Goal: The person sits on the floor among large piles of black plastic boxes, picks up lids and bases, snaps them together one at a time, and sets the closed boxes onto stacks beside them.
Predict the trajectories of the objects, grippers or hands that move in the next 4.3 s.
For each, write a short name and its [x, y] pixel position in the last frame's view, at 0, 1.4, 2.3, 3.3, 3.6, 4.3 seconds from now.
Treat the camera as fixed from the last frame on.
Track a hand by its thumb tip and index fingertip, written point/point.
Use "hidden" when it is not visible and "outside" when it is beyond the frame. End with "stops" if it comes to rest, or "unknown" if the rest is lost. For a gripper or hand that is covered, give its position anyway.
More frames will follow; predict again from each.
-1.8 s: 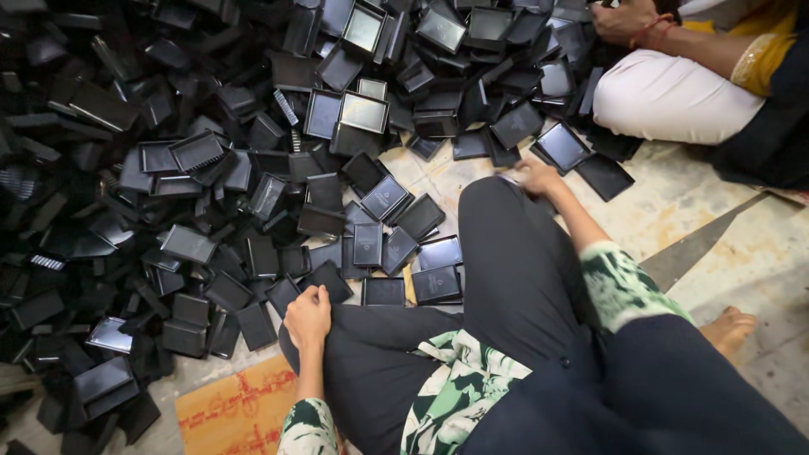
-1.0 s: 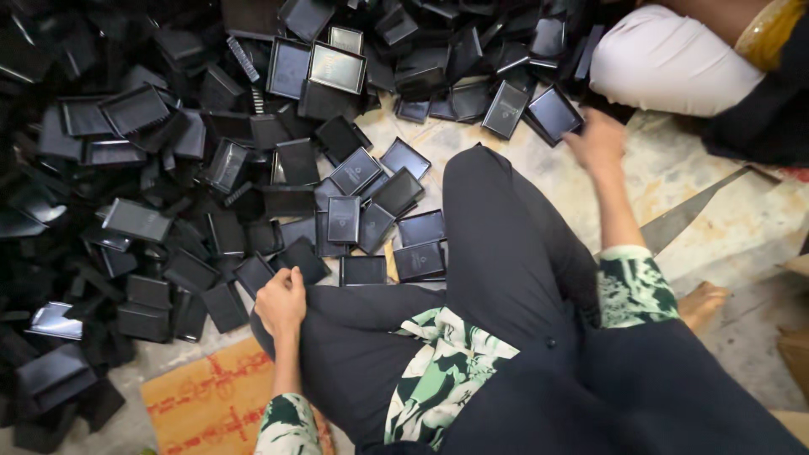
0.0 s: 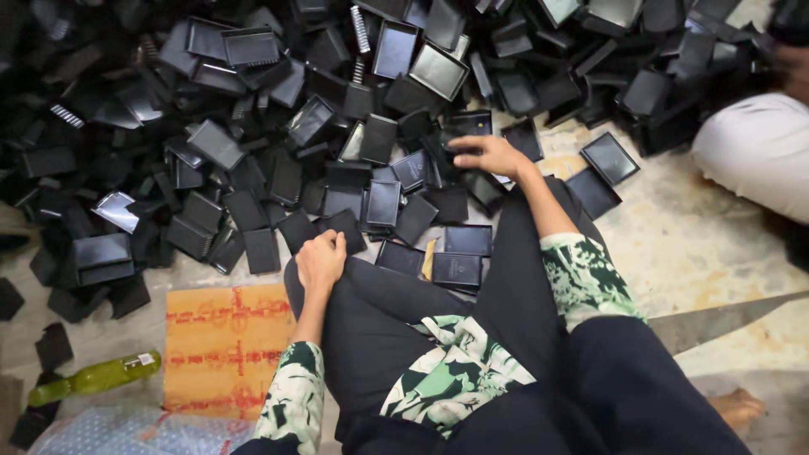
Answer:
black plastic box with ribbed edge: hidden [312, 267] [322, 270] [315, 274] [308, 266] [327, 343]
black plastic box lid: hidden [370, 206] [339, 253] [330, 262] hidden hidden
left hand: [341, 234]/[336, 241] [323, 276]/[305, 250] [302, 244]/[326, 229] [288, 250]/[311, 241] [290, 264]/[299, 252] [317, 307]/[295, 287]
right hand: [452, 163]/[446, 140] [391, 224]/[352, 209] [328, 264]/[337, 236] [329, 299]/[316, 254] [339, 268]/[335, 244] [424, 244]/[397, 216]

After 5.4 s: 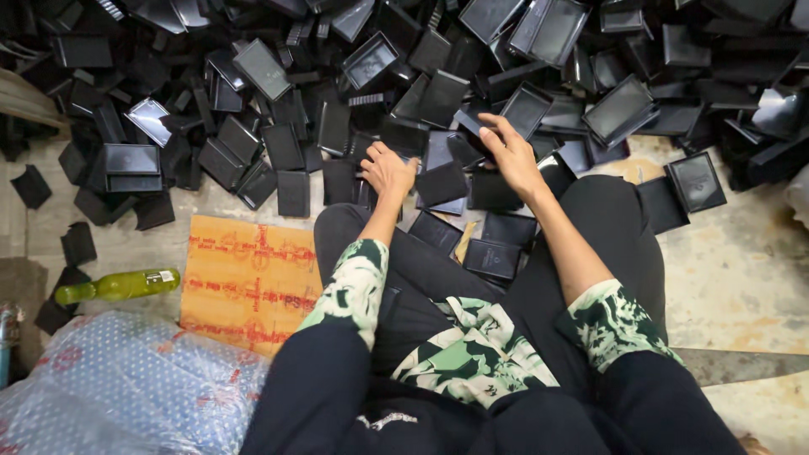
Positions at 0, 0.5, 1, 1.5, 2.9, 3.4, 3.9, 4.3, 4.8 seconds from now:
black plastic box: [473, 130] [477, 125] [475, 126] [472, 126] [388, 210] [387, 214] [392, 208] [392, 207] [381, 214]
black plastic box half: [394, 177] [402, 192] [408, 205] [407, 174] [378, 217] hidden hidden hidden hidden
left hand: [418, 158]/[376, 142] [409, 216]/[419, 172] [408, 205]/[418, 186] [419, 190]/[406, 148] [363, 191]/[378, 174] [359, 190]/[384, 179] [363, 189]/[386, 175] [362, 186]/[382, 176] [353, 195]/[376, 187]
right hand: [484, 130]/[480, 116] [487, 130]/[484, 112] [485, 135]/[483, 116] [485, 135]/[477, 114] [388, 244]/[388, 187] [382, 245]/[384, 188] [404, 218]/[392, 186] [401, 217]/[391, 186] [387, 237]/[383, 194]

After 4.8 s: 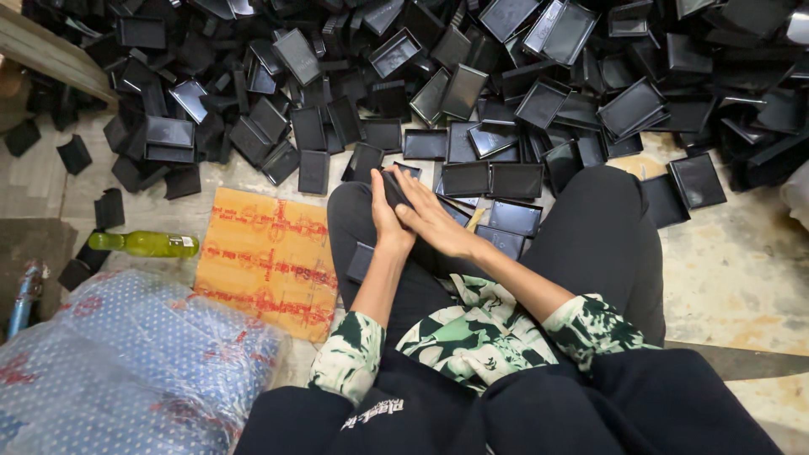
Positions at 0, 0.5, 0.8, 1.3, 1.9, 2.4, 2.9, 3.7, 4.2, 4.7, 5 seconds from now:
black plastic box: [396, 193] [413, 184] [420, 185] [417, 193] [416, 181] [410, 206] [413, 211] [419, 206] [409, 202] [400, 205] [407, 197]
left hand: [371, 175]/[393, 170] [380, 171]/[408, 173] [394, 173]/[399, 174] [428, 193]/[415, 179] [390, 174]/[393, 168] [391, 176]/[408, 171] [394, 181]/[401, 170] [401, 186]/[413, 181] [404, 186]/[401, 179] [370, 185]/[389, 173] [383, 185]/[400, 175]
right hand: [400, 211]/[399, 173] [414, 202]/[424, 167] [422, 193]/[435, 166] [429, 202]/[434, 175] [424, 198]/[435, 171] [405, 213]/[412, 181] [409, 216]/[406, 181] [420, 209]/[416, 188] [416, 224]/[413, 184] [415, 227]/[409, 180] [410, 221]/[411, 174]

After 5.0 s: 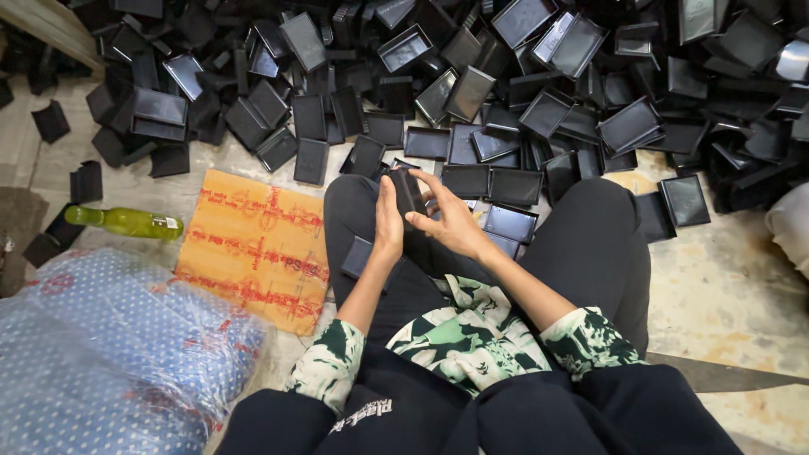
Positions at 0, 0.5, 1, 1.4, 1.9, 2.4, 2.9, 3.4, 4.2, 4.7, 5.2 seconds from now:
black plastic box: [407, 195] [410, 188] [402, 186] [398, 194] [401, 186] [363, 269] [386, 319] stops
glossy black plastic box: [545, 114] [545, 114] [545, 114] [545, 114] [545, 114] [545, 114] [544, 113] [394, 199] [430, 206] [443, 215] [441, 193]
left hand: [382, 180]/[398, 172] [385, 174]/[401, 164] [379, 175]/[392, 160] [373, 180]/[394, 167] [376, 177]/[384, 169] [359, 241]/[356, 233] [391, 289]/[388, 281] [365, 158]/[397, 158] [434, 220]/[428, 212] [417, 202]/[420, 192] [404, 188]/[405, 179]
right hand: [408, 219]/[412, 172] [409, 217]/[414, 168] [403, 206]/[411, 164] [393, 219]/[398, 172] [420, 191]/[422, 174] [426, 226]/[423, 213] [529, 141]/[534, 117] [418, 194]/[415, 185] [431, 216]/[440, 202] [447, 240]/[447, 199] [437, 212]/[445, 179]

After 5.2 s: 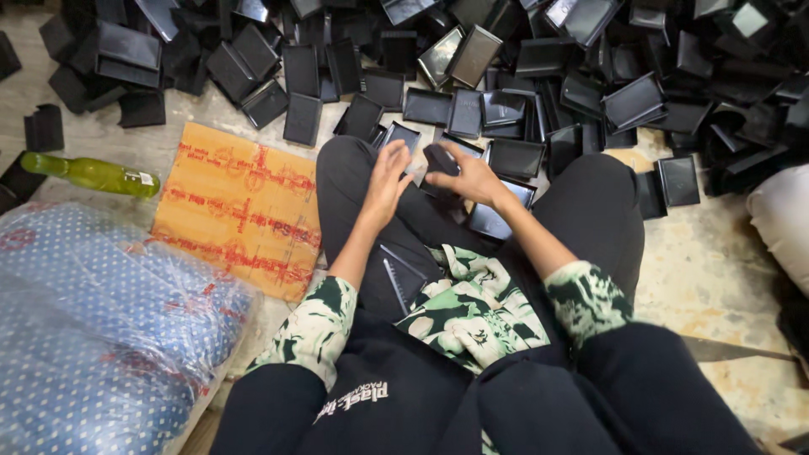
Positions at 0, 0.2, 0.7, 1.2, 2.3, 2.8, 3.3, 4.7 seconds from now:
black plastic box with ribbed edge: [407, 276] [407, 276] [407, 276] [407, 276] [295, 237] hidden hidden hidden
black plastic box: [382, 288] [382, 288] [382, 288] [382, 288] [268, 257] hidden hidden hidden
glossy black plastic box: [441, 162] [418, 172] [407, 156] [412, 157] [241, 265] hidden hidden hidden
black plastic box base: [465, 114] [465, 114] [465, 114] [465, 114] [465, 114] [465, 114] [465, 114] [479, 85]
left hand: [400, 156]/[400, 146] [398, 140]/[419, 136] [384, 137]/[408, 128] [397, 156]/[393, 144] [304, 251]/[268, 197] outside unknown
right hand: [433, 181]/[442, 148] [423, 161]/[421, 138] [402, 164]/[411, 127] [425, 174]/[434, 151] [443, 189]/[433, 178] [447, 200]/[440, 191] [433, 224]/[428, 207] [454, 109]/[459, 98]

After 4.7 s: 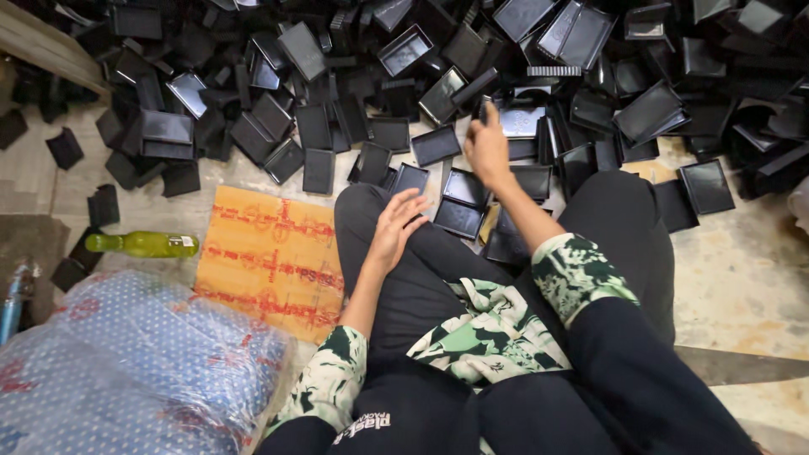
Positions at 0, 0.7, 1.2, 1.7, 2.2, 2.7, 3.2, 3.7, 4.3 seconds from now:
black plastic box base: [482, 116] [416, 206] [434, 209] [424, 188] [412, 187] [441, 270] [477, 292] stops
black plastic box lid: [465, 188] [451, 180] [446, 174] [429, 186] hidden hidden hidden hidden hidden
shiny black plastic box half: hidden hidden hidden hidden hidden [523, 123] [523, 123] [510, 115] [475, 126]
left hand: [410, 204]/[414, 189] [389, 184]/[411, 175] [397, 178]/[427, 170] [390, 171]/[416, 168] [363, 180]/[384, 174] [426, 241]/[424, 235] [469, 279]/[469, 253] [453, 256]/[455, 242] [397, 202]/[421, 188]
right hand: [461, 141]/[465, 130] [450, 171]/[456, 159] [431, 186]/[438, 166] [416, 196]/[421, 175] [416, 208]/[417, 177] [451, 196]/[444, 195] [539, 139]/[545, 119] [513, 121]/[514, 105] [481, 138]/[483, 118]

